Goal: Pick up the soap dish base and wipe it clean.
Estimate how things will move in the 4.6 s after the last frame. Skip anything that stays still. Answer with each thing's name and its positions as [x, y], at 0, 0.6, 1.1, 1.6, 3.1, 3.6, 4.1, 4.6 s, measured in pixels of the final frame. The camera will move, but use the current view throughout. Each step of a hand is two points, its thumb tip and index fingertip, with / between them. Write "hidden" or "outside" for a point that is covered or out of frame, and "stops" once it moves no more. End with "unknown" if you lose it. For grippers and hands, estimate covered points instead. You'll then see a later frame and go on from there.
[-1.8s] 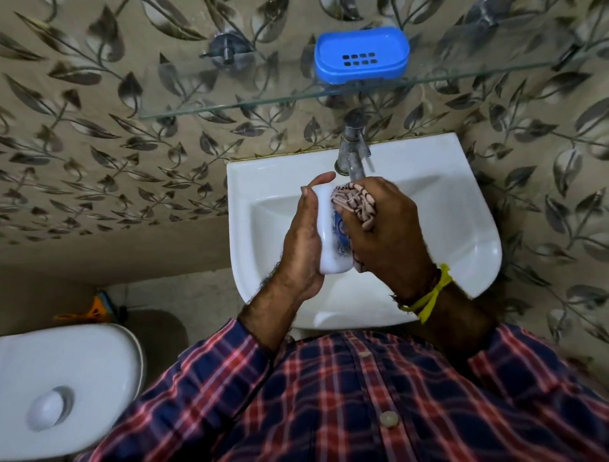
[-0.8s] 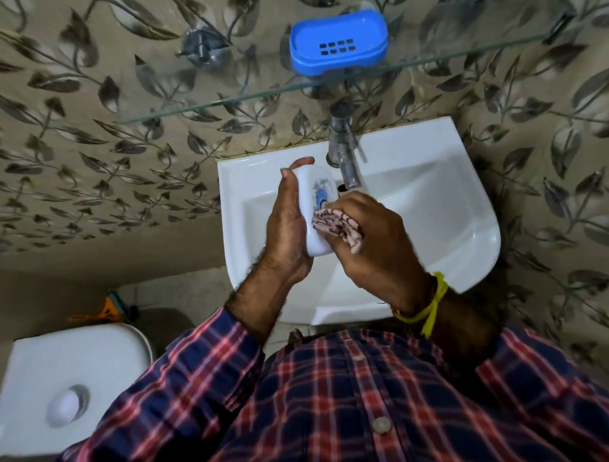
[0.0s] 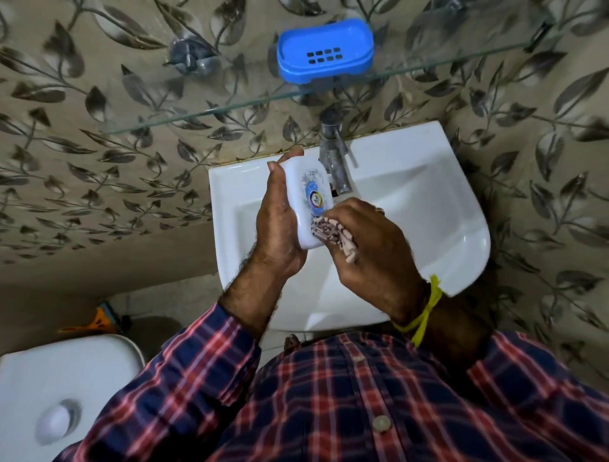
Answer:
white soap dish lid: [309, 200] [313, 215] [313, 226] [307, 211] [325, 220] [312, 227] [294, 202] [317, 227]
pink checkered cloth: [335, 235] [335, 213] [327, 209] [329, 237] [359, 185] [320, 201] [313, 257] [351, 195]
left hand: [272, 171]/[304, 160] [278, 182]/[316, 173] [292, 184]/[321, 184] [288, 173]/[310, 170] [311, 180]/[331, 167] [258, 178]/[316, 174] [243, 164]/[296, 164] [278, 186]/[313, 176]
right hand: [331, 236]/[328, 222] [335, 219]/[329, 199] [328, 215]/[318, 196] [325, 235]/[318, 220] [347, 183]/[351, 170] [319, 203]/[301, 186] [316, 248]/[296, 233] [343, 193]/[344, 178]

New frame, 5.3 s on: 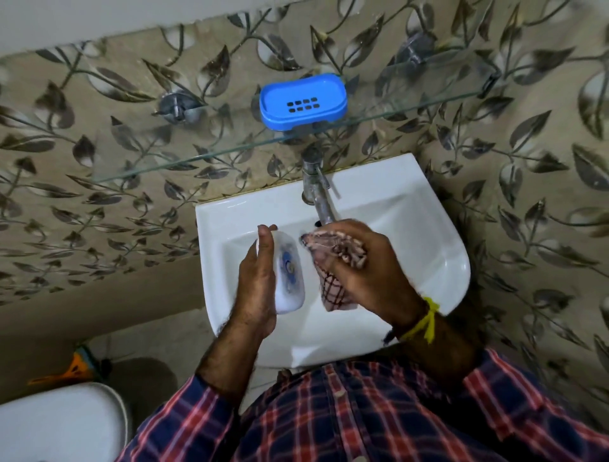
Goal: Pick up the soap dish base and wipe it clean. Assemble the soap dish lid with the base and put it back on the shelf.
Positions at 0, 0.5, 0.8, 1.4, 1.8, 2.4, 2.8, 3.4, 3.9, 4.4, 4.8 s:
white soap dish lid: [287, 271] [292, 279] [293, 288] [232, 296] [216, 279] [261, 258] [260, 256] [259, 245] [258, 227] [280, 249] [299, 256]
blue soap dish base: [303, 102] [303, 102] [303, 102] [303, 102] [303, 102] [303, 102] [303, 102] [311, 105] [342, 99] [320, 238] [329, 255]
pink checkered cloth: [333, 264] [376, 274] [383, 266] [241, 222] [233, 212] stops
left hand: [268, 229]/[283, 227] [304, 267]/[296, 251] [302, 273]/[291, 261] [244, 288]/[220, 269] [217, 261]/[212, 252] [251, 248]/[266, 243] [228, 237]/[274, 231] [251, 231]/[268, 220] [252, 224]/[260, 206] [280, 247]/[274, 230] [315, 251]/[284, 231]
right hand: [318, 250]/[319, 234] [378, 251]/[382, 252] [385, 255]/[386, 250] [242, 209]/[242, 210] [254, 217]/[273, 210] [301, 159]/[303, 141] [286, 86]/[297, 60] [294, 112]/[310, 75] [330, 84]/[339, 82] [348, 215]/[311, 219] [331, 234]/[301, 233]

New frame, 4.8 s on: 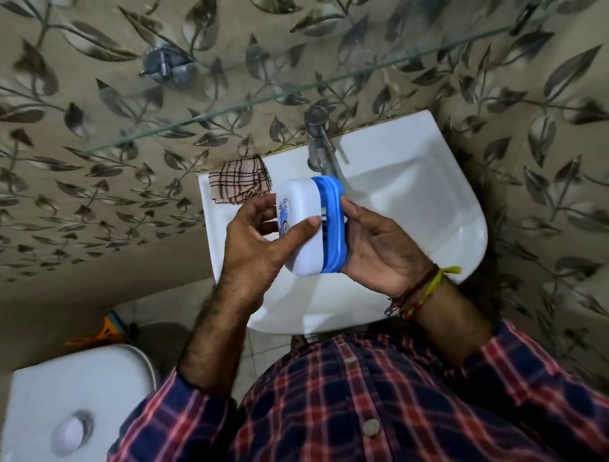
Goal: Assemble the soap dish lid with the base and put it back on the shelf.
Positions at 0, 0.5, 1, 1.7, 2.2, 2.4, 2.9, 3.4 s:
white soap dish lid: [300, 226] [310, 221] [307, 221] [303, 221] [320, 170] [302, 121] [280, 27] [290, 37]
blue soap dish base: [332, 224] [336, 218] [330, 218] [327, 224] [334, 195] [314, 159] [287, 68] [298, 72]
left hand: [316, 220]/[285, 199] [322, 218]/[294, 195] [317, 217]/[289, 191] [309, 220]/[295, 188] [317, 233]/[280, 177] [296, 186]/[255, 120] [258, 94]/[224, 15] [271, 91]/[242, 21]
right hand: [334, 201]/[303, 202] [334, 204]/[326, 194] [328, 204]/[321, 191] [312, 217]/[315, 189] [341, 177]/[336, 144] [332, 134]/[337, 95] [306, 61]/[327, 13] [323, 69]/[337, 16]

